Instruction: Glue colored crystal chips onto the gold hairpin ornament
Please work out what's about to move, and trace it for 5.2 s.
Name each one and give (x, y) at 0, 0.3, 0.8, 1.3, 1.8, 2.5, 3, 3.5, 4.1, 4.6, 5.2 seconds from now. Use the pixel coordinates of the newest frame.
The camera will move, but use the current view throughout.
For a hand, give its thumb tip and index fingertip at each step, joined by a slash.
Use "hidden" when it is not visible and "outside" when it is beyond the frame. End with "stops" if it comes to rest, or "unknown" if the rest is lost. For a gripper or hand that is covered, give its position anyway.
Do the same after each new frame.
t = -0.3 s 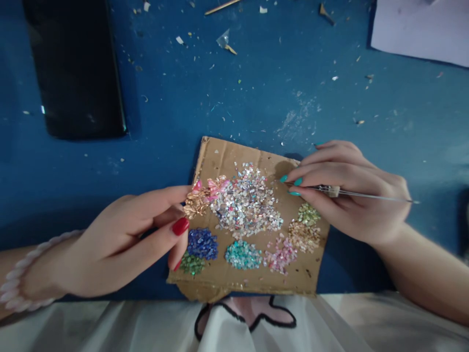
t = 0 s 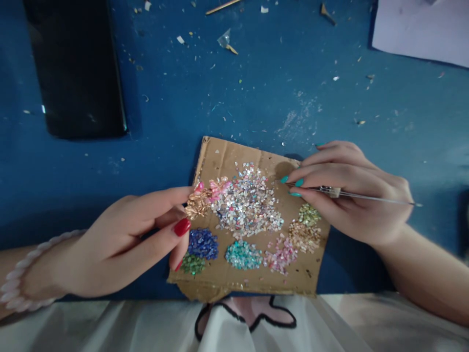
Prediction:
gold hairpin ornament with pink butterflies: (204, 197) (205, 197) (205, 197) (205, 197) (205, 197) (206, 197) (207, 198) (209, 195) (194, 181) (178, 166) (181, 165)
metal tweezers: (349, 194) (349, 195) (349, 199) (349, 199) (350, 199) (350, 199) (359, 207) (346, 227) (320, 215) (283, 212) (231, 203)
right hand: (295, 181)/(298, 191) (296, 182)/(300, 190) (296, 185)/(297, 194) (297, 184)/(297, 193) (294, 183)/(292, 193) (291, 186)/(294, 194) (298, 190)/(296, 200) (275, 213)/(262, 218) (255, 204)/(254, 209) (246, 208)/(237, 212) (212, 190)/(211, 206)

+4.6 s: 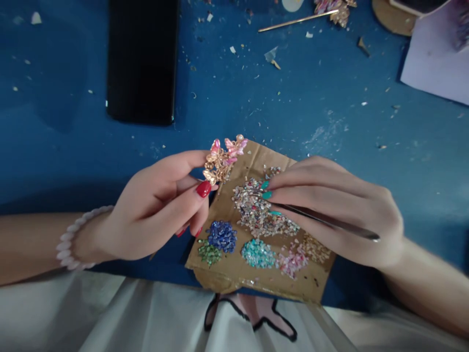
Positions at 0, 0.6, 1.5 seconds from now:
metal tweezers: (315, 215) (261, 201) (264, 203)
right hand: (276, 208)/(267, 210) (244, 187)/(241, 201) (255, 185)/(247, 206)

